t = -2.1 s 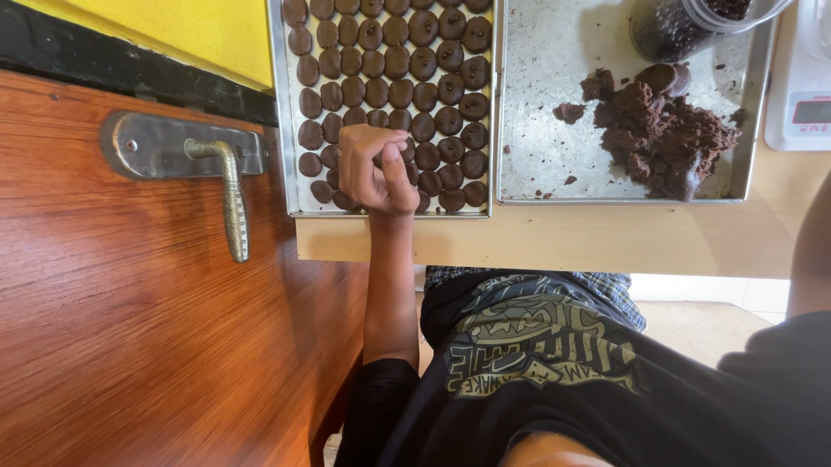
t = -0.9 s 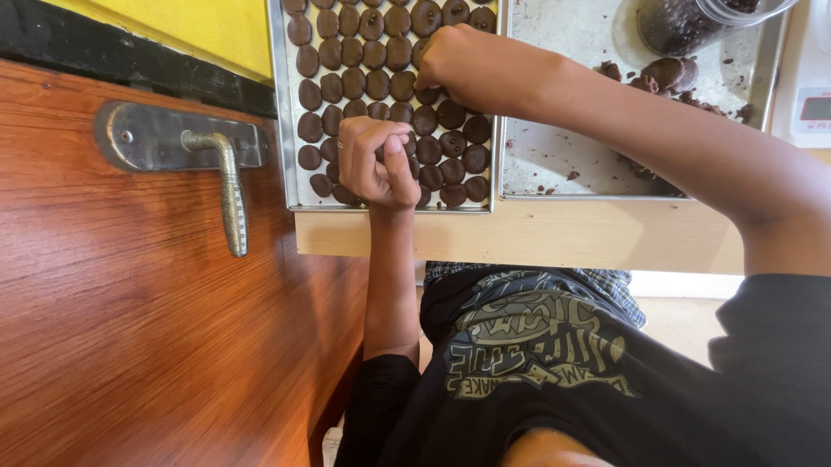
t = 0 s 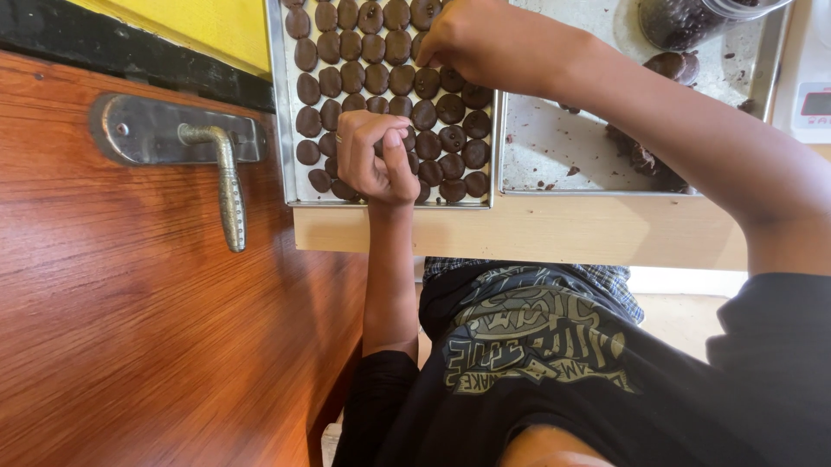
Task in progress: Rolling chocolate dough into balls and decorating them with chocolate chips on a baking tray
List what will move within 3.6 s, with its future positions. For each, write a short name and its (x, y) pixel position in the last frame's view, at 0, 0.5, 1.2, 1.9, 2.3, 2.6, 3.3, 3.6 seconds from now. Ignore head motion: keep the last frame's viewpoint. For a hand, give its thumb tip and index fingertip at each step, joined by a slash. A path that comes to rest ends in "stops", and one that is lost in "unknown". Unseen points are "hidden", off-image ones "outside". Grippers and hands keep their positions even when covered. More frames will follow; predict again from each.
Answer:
pinch of chocolate chips: (423, 66) (416, 121) (416, 112) (412, 121) (410, 117) (410, 112) hidden hidden
right hand: (438, 53)/(433, 70) (434, 114)/(422, 126) (424, 104)/(413, 114) (422, 115)/(422, 126) (421, 111)/(409, 119) (418, 106)/(409, 113) (449, 138)/(435, 155) (455, 138)/(435, 155)

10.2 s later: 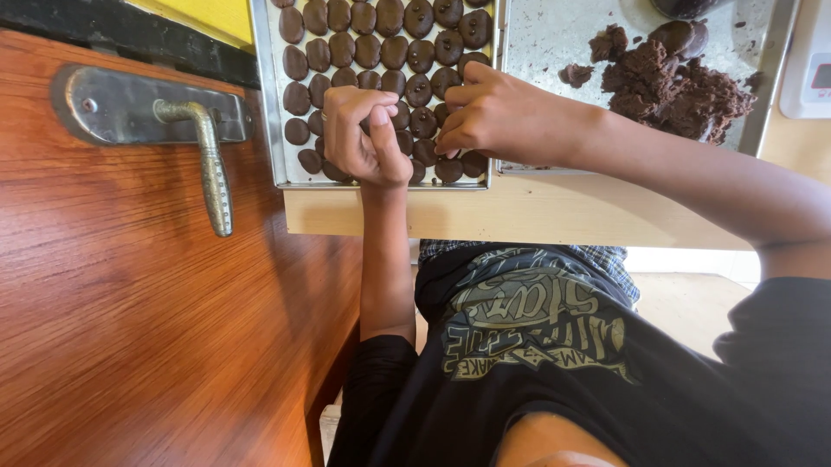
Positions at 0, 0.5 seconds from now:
right hand: (455, 143)/(444, 148) (472, 137)/(442, 133)

